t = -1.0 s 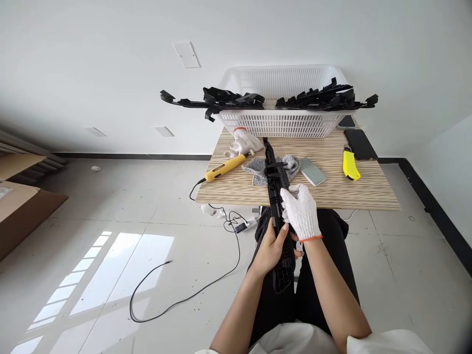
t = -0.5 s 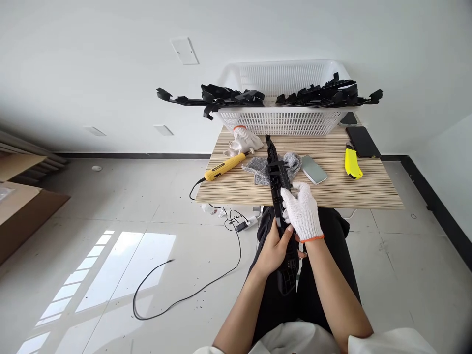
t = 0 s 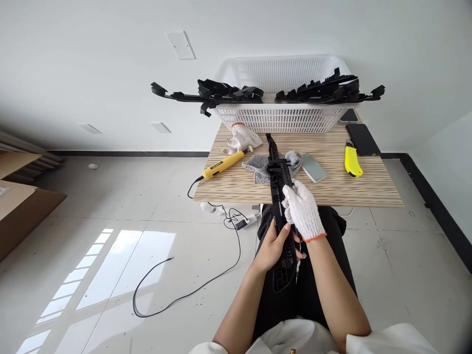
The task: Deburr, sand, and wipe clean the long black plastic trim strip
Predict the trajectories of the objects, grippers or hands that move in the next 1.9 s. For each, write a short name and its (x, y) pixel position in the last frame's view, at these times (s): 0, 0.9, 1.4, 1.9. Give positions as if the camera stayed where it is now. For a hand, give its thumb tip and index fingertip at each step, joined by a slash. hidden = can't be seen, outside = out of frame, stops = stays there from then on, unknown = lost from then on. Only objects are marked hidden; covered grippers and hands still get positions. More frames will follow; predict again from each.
long black plastic trim strip: (278, 204) (281, 194) (281, 190) (278, 183)
black caliper: (288, 179) (306, 222) (297, 225) (295, 227)
right hand: (284, 187)/(286, 180) (303, 232)/(306, 229) (294, 235)/(300, 230) (293, 241)/(297, 232)

